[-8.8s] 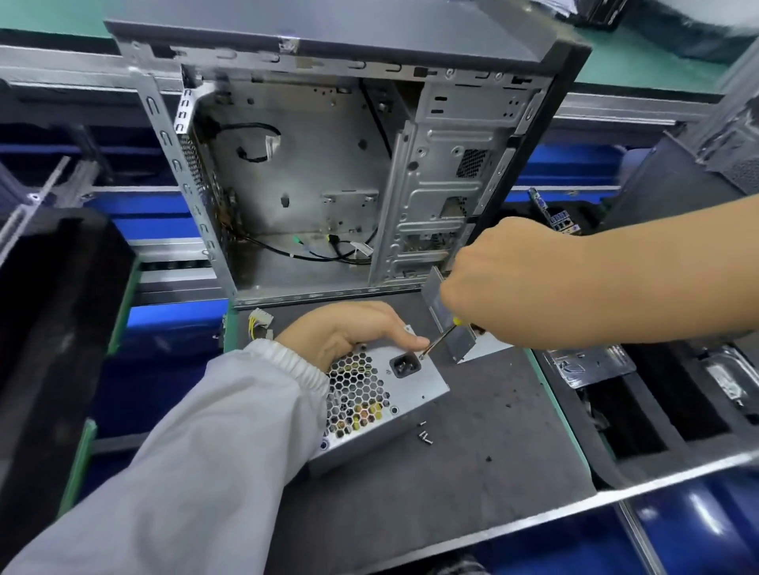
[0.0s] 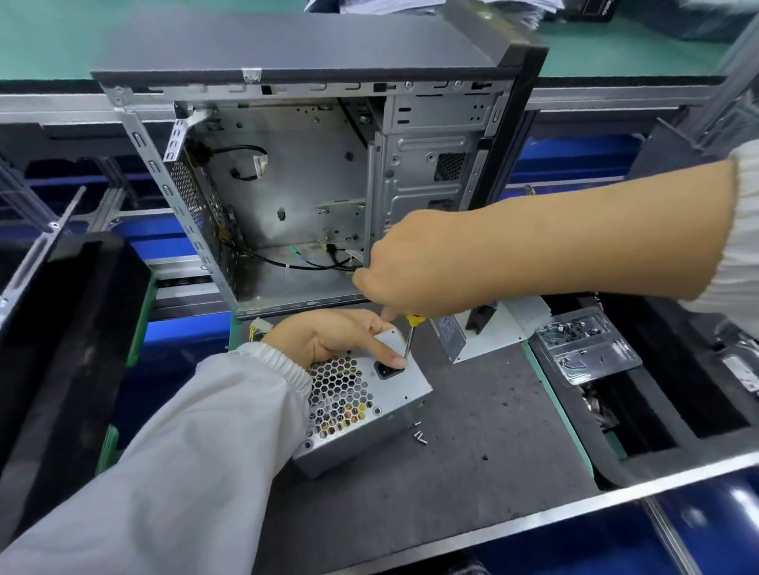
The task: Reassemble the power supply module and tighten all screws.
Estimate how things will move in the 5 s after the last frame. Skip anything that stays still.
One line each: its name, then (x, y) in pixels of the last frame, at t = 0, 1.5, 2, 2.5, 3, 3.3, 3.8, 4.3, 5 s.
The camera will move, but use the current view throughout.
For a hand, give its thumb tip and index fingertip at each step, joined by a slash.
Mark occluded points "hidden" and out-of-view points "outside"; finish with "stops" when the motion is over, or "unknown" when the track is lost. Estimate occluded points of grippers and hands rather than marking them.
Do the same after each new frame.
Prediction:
yellow-handled screwdriver: (414, 321) (354, 231) (314, 251) (341, 259) (338, 327) (357, 293) (432, 374) (445, 379) (435, 412)
small black cooling fan: hidden (306, 316) (281, 306) (280, 304) (318, 376) (332, 393) (329, 390) (318, 401) (331, 395)
left hand: (396, 372)/(404, 368) (277, 332)/(294, 307) (255, 291)/(260, 291) (253, 292)/(272, 295) (289, 368)/(299, 355) (310, 404)/(313, 376) (298, 374)/(322, 369) (283, 365)/(316, 369) (285, 377)/(312, 369)
right hand: (387, 301)/(399, 276) (334, 251)/(339, 260) (296, 275)/(295, 282) (320, 271)/(323, 289) (330, 341)/(368, 335) (347, 316)/(345, 319) (430, 388)/(443, 393) (430, 394)/(444, 403) (424, 425)/(419, 417)

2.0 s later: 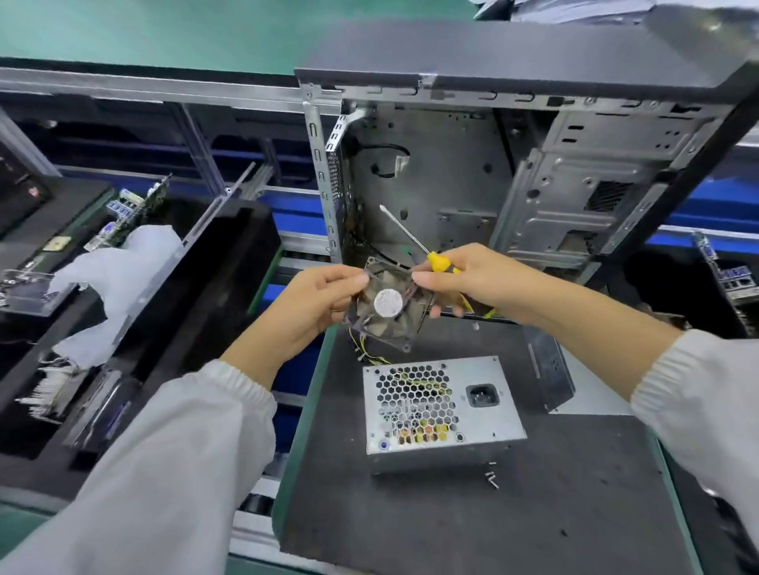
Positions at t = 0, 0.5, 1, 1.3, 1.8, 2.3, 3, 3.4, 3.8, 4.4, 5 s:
yellow-handled screwdriver: (435, 258) (458, 272) (438, 339) (466, 311) (523, 418) (538, 429) (516, 459) (569, 388) (412, 340) (385, 354) (566, 447)
small black cooling fan: (389, 303) (387, 300) (408, 381) (416, 402) (415, 398) (402, 405) (414, 404) stops
left hand: (370, 283)/(372, 284) (366, 283)/(381, 290) (384, 365)/(393, 354) (394, 406)/(401, 379) (392, 374)/(411, 374) (379, 360)/(406, 373) (376, 372)/(401, 372) (375, 372)/(402, 371) (370, 366)/(398, 372) (374, 367)/(397, 372) (375, 367)/(407, 369)
right hand: (413, 278)/(408, 284) (435, 279)/(431, 297) (427, 351)/(467, 356) (451, 331)/(447, 333) (516, 432)/(532, 442) (515, 439)/(530, 454) (500, 468)/(496, 458) (545, 405)/(543, 394) (397, 359)/(402, 364) (378, 367)/(375, 363) (521, 430)/(529, 436)

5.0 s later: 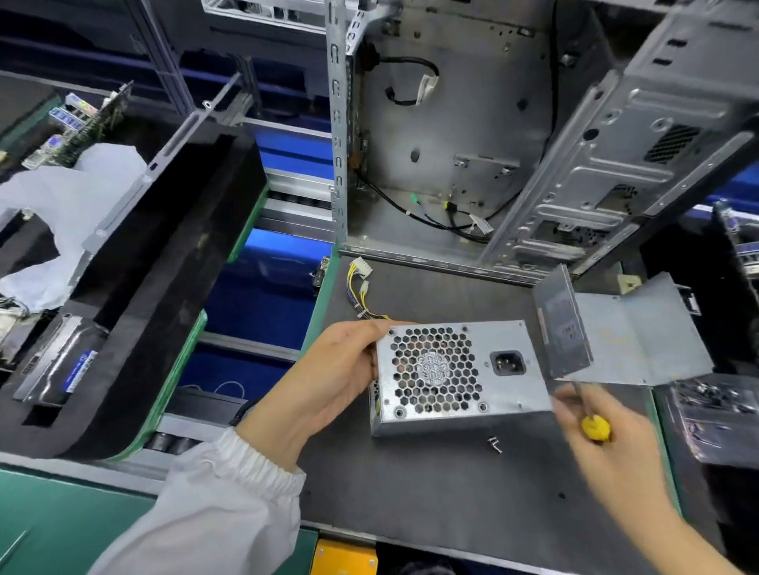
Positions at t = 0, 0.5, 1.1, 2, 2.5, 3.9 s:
yellow-handled screwdriver: (593, 422) (529, 473) (410, 315) (440, 316) (410, 298) (456, 297)
small silver screw: (497, 449) (454, 400) (392, 327) (394, 335) (395, 333) (398, 328)
left hand: (385, 327)/(422, 331) (385, 328)/(418, 331) (385, 326)/(410, 328) (384, 330)/(408, 331) (393, 325)/(404, 344) (388, 327)/(401, 339)
right hand: (542, 401)/(553, 408) (514, 473)/(510, 464) (389, 323)/(397, 323) (398, 339)/(387, 334) (388, 340)/(396, 329) (449, 301)/(430, 285)

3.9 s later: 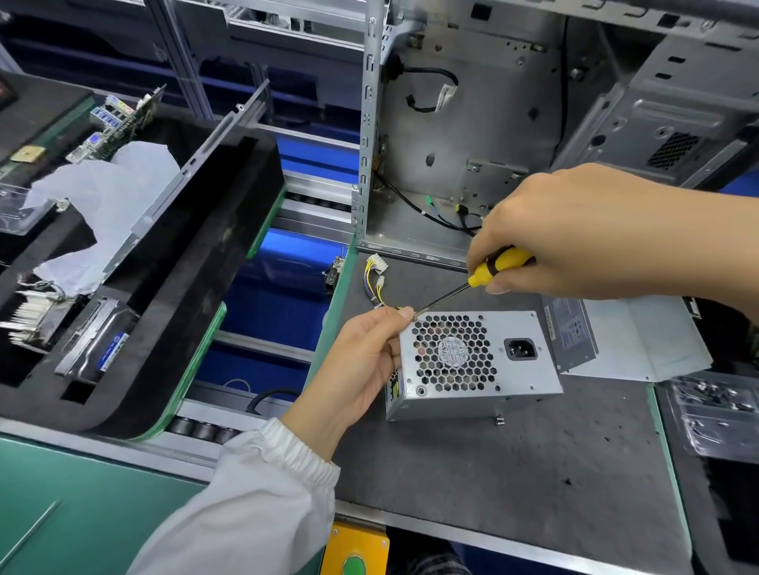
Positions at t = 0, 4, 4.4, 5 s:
yellow-handled screwdriver: (477, 279) hidden (604, 258) (522, 413)
small silver screw: (499, 421) (499, 421) (499, 421) (529, 378)
left hand: (408, 313)/(418, 326) (405, 314)/(421, 325) (447, 287)/(450, 319) (467, 318)/(464, 333)

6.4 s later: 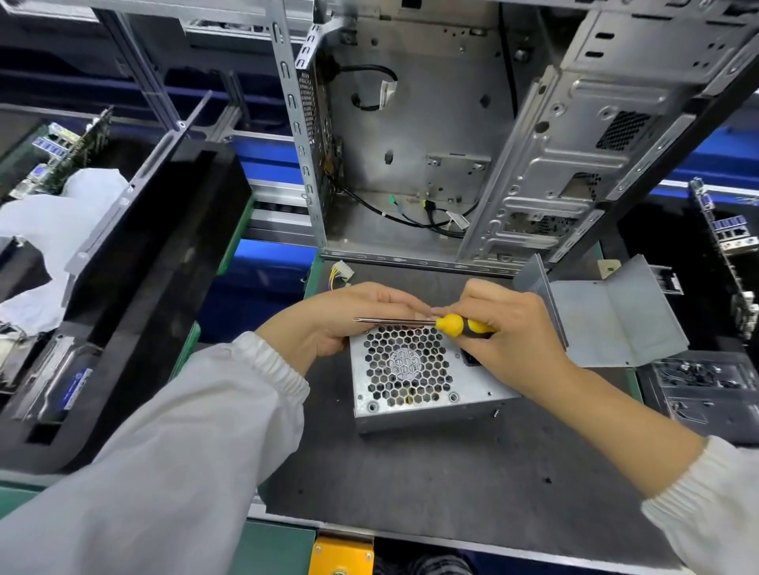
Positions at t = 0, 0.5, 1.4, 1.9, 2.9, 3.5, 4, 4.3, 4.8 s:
yellow-handled screwdriver: (444, 324) (441, 345) (497, 291) (522, 296) (471, 272) (472, 298) (444, 304) (477, 278) (491, 283)
small silver screw: (458, 323) (432, 323) (437, 324) stops
left hand: (422, 322)/(435, 325) (421, 325)/(434, 328) (441, 331)/(443, 333) (440, 331)/(442, 332) (428, 330)/(437, 327) (432, 324)/(437, 326) stops
right hand: (443, 326)/(434, 314) (443, 355)/(442, 323) (501, 310)/(502, 290) (532, 308)/(527, 295) (475, 253)/(500, 235) (476, 277)/(522, 271) (476, 250)/(479, 257) (506, 253)/(492, 238) (503, 308)/(548, 288)

